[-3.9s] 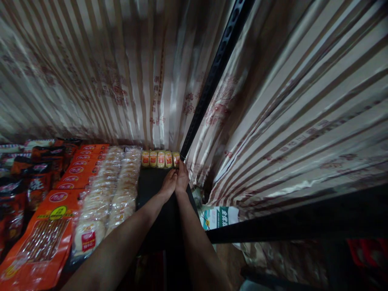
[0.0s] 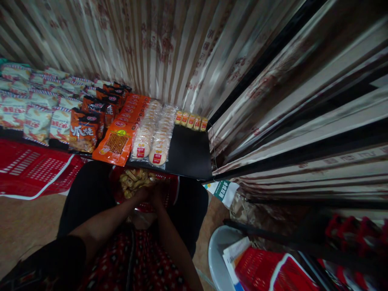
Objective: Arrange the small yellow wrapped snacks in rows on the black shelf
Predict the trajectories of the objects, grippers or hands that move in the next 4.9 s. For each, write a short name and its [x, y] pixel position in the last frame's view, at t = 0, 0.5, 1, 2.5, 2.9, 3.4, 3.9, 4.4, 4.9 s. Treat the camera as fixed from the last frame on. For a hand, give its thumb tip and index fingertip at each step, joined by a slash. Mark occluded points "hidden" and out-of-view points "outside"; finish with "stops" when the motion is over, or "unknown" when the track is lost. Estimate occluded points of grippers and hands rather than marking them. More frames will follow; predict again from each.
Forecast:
small yellow wrapped snack: hidden hidden [147, 190] [150, 190] [158, 187] [172, 184] [181, 177] [186, 167] [187, 155]
left hand: [151, 192]/[151, 194] [147, 193]/[148, 194] [142, 193]/[146, 190] [151, 183]/[153, 182] [158, 178]/[158, 180] [168, 183]/[166, 180] [179, 180]/[180, 175] [184, 174]/[187, 165] [186, 164]/[189, 155]

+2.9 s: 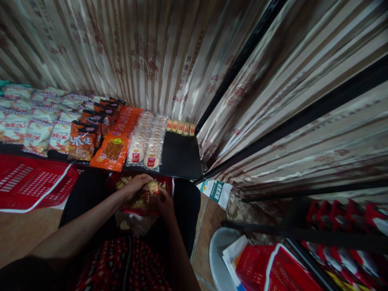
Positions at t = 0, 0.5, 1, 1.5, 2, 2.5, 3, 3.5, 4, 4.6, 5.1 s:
small yellow wrapped snack: [153, 188] [166, 184] [174, 177] [178, 168] [178, 157] [177, 153] [180, 146] [182, 141] [191, 134] [195, 132] [196, 133]
left hand: [153, 179]/[153, 181] [162, 181]/[161, 180] [172, 179]/[173, 174] [177, 173]/[178, 166] [178, 164]/[180, 156] [178, 159]/[178, 152] [183, 151]/[182, 148] [185, 146]/[184, 143] [192, 140]/[195, 140] [195, 140]/[196, 137] [194, 141]/[196, 136]
right hand: [155, 195]/[156, 188] [166, 188]/[167, 182] [173, 181]/[174, 177] [178, 175]/[179, 169] [179, 165]/[180, 160] [179, 159]/[180, 155] [181, 152]/[181, 148] [183, 147]/[184, 143] [192, 140]/[193, 138] [196, 139]/[196, 138] [196, 140]/[195, 136]

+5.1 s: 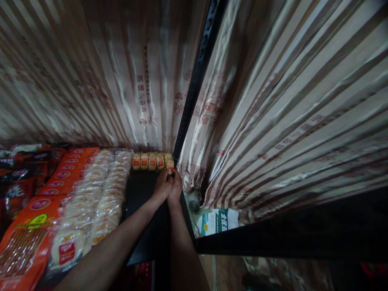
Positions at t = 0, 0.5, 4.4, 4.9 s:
left hand: [171, 179]/[172, 169] [171, 178]/[176, 169] outside/[106, 288] outside/[105, 290]

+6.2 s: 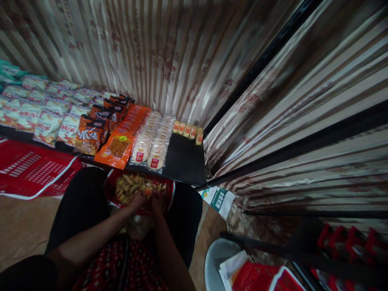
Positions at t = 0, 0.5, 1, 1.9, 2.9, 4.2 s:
small yellow wrapped snack: [147, 193] [151, 192] [154, 192] [164, 188] [176, 175] [180, 149]
right hand: [152, 193]/[151, 192] [157, 194]/[155, 193] [159, 194]/[158, 193] [166, 196]/[166, 189] [177, 182]/[178, 176] [180, 155]/[181, 151]

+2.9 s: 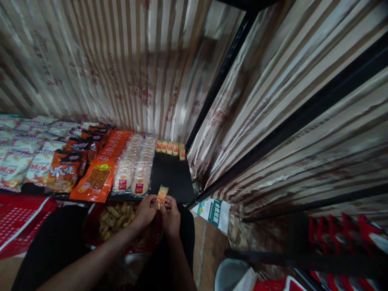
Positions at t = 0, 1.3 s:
small yellow wrapped snack: [161, 196] [163, 168]
left hand: [156, 202]/[160, 199] [165, 173]/[166, 174]
right hand: [163, 204]/[164, 197] [164, 174]/[165, 170]

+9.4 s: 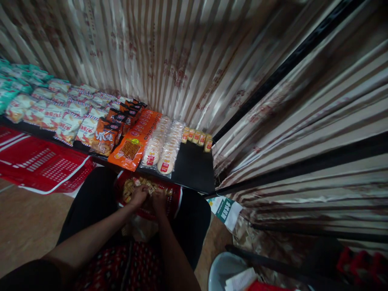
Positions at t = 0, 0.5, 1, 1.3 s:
small yellow wrapped snack: [150, 190] [156, 194] [165, 194] [173, 196]
left hand: [146, 190]/[149, 188] [149, 194]/[152, 187] [159, 194]/[160, 187] [167, 195]/[167, 189]
right hand: [154, 194]/[155, 191] [164, 196]/[162, 194] [174, 193]/[169, 196] [183, 191]/[178, 197]

